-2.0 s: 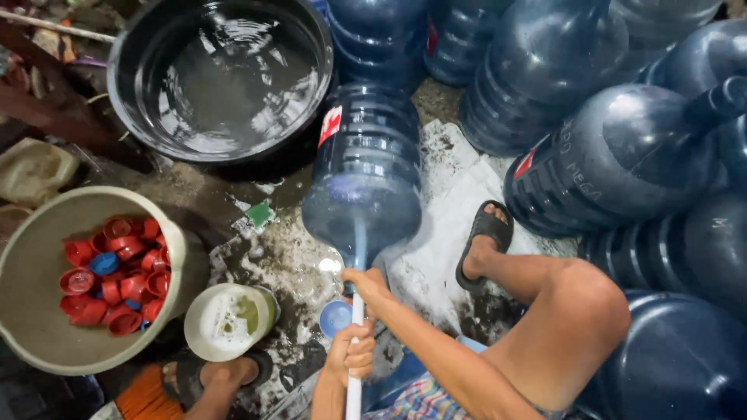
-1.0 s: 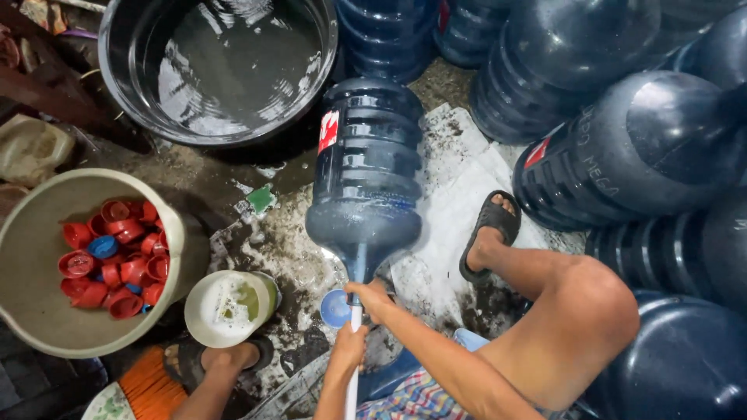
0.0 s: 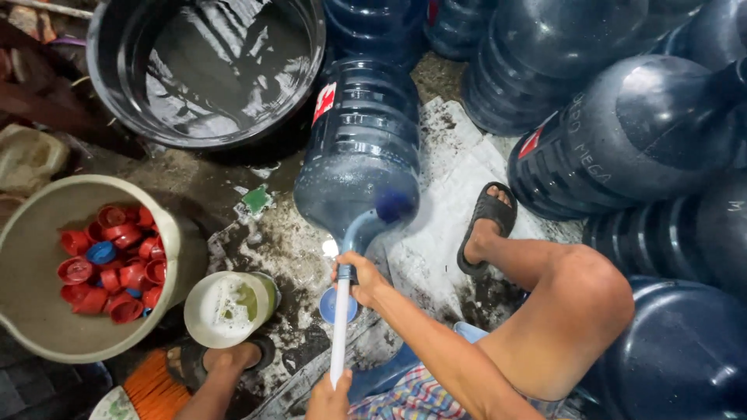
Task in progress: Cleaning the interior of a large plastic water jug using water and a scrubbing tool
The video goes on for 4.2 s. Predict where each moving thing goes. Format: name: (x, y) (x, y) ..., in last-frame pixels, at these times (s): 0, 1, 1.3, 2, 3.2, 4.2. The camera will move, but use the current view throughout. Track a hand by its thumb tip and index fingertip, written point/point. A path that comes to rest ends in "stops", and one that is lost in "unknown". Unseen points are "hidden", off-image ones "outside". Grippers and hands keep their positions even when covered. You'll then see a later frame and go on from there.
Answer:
blue water jug with red Vit label: (361, 157) (376, 151) (390, 143) (362, 151) (363, 160) (360, 162)
long white-handled scrub brush: (360, 308) (361, 292) (364, 290) (365, 285) (361, 296) (366, 308)
right hand: (338, 257)/(336, 264) (358, 252)/(360, 259) (366, 234)/(358, 234) (355, 257)/(353, 262) (357, 263)/(353, 261) (357, 267)/(352, 263)

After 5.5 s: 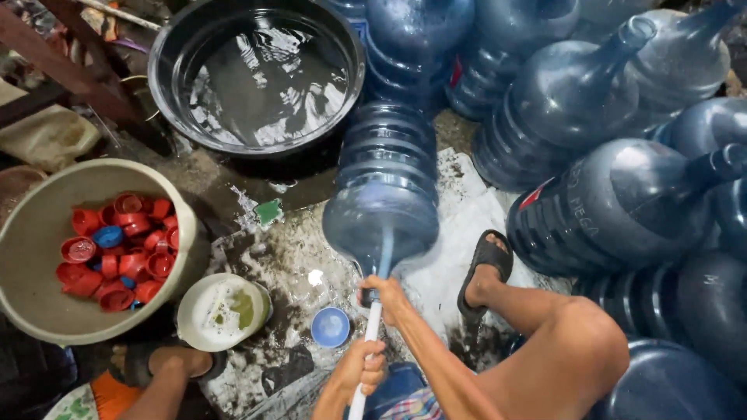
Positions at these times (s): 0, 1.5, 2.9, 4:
long white-handled scrub brush: (373, 317) (364, 327) (359, 322) (358, 318)
left hand: (377, 344)/(373, 348) (369, 356)/(359, 347) (356, 347)/(359, 365) (357, 345)/(359, 360)

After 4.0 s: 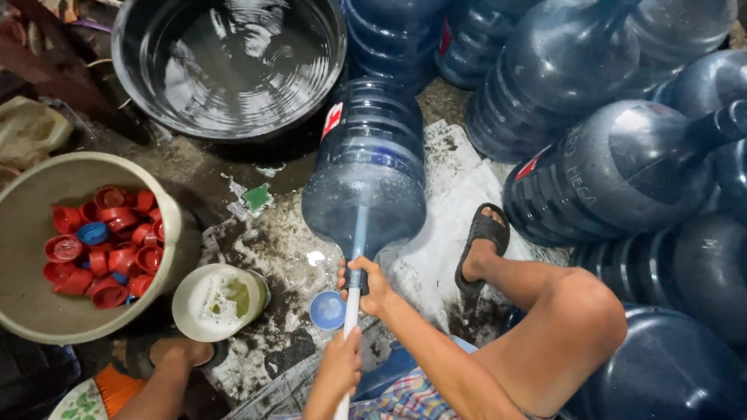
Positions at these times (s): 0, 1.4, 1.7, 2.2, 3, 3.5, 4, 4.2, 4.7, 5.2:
long white-handled scrub brush: (353, 303) (362, 307) (361, 306) (354, 311) (369, 311) (370, 315) (357, 312) (365, 317) (360, 315) (359, 309)
left hand: (352, 331)/(355, 345) (358, 326)/(360, 344) (358, 338)/(357, 358) (357, 352)/(358, 365) (366, 323)/(368, 344) (364, 336)/(365, 353) (362, 326)/(365, 339) (364, 332)/(366, 347) (361, 343)/(362, 356) (367, 338)/(368, 339)
right hand: (354, 265)/(346, 262) (357, 269)/(350, 264) (358, 267)/(350, 264) (355, 267)/(349, 263) (377, 277)/(360, 273) (357, 289)/(355, 290) (355, 288)/(352, 291) (353, 287)/(352, 289) (352, 284)/(351, 285) (351, 281)/(349, 284)

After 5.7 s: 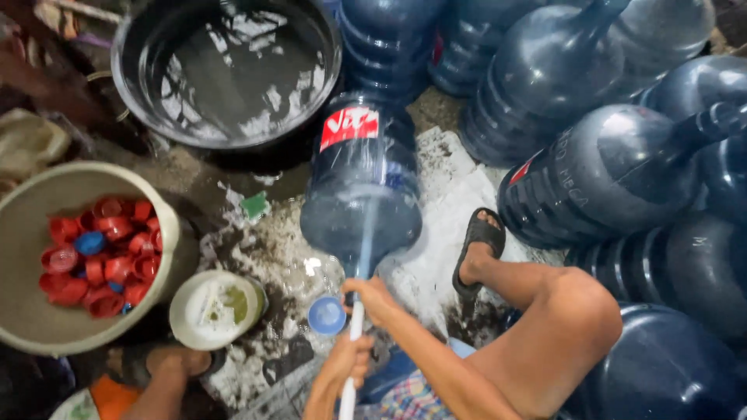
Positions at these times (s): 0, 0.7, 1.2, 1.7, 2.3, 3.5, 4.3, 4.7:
left hand: (368, 342)/(367, 343) (362, 344)/(359, 343) (357, 351)/(358, 347) (355, 374)/(352, 369) (362, 338)/(359, 333) (367, 345)/(364, 336) (367, 352)/(366, 349) (367, 352)/(367, 352)
right hand: (346, 287)/(346, 289) (345, 282)/(344, 287) (342, 280)/(341, 285) (342, 279)/(341, 283) (345, 284)/(343, 290) (352, 288)/(350, 288) (361, 280)/(353, 275) (358, 280)/(351, 272)

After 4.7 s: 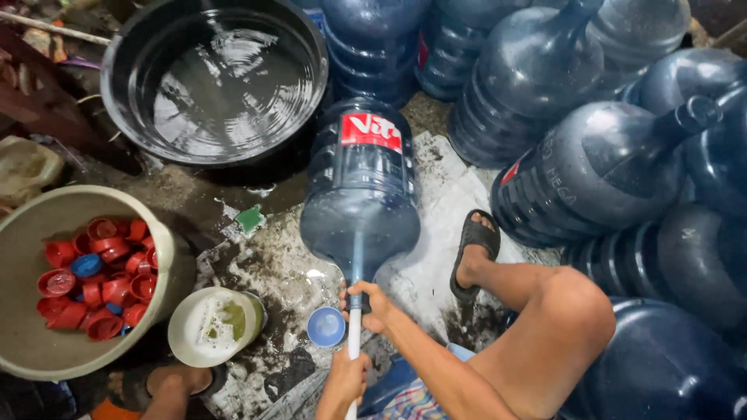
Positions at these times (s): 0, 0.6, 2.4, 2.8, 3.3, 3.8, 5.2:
left hand: (365, 361)/(364, 362) (366, 365)/(363, 364) (361, 360)/(357, 367) (359, 353)/(358, 358) (359, 347)/(358, 343) (364, 354)/(363, 354) (365, 349)/(364, 343)
right hand: (352, 290)/(345, 282) (350, 291)/(343, 287) (345, 297)/(343, 297) stops

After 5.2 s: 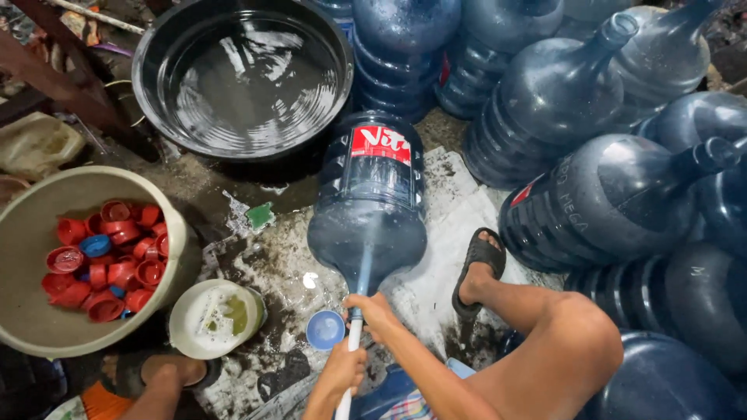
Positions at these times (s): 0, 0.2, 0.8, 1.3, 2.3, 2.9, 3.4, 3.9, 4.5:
left hand: (363, 359)/(362, 354) (361, 353)/(359, 345) (361, 355)/(358, 338) (362, 357)/(368, 347) (359, 349)/(358, 353) (360, 349)/(361, 352) (363, 368)/(362, 366) (362, 352)/(364, 349) (360, 347)/(361, 346)

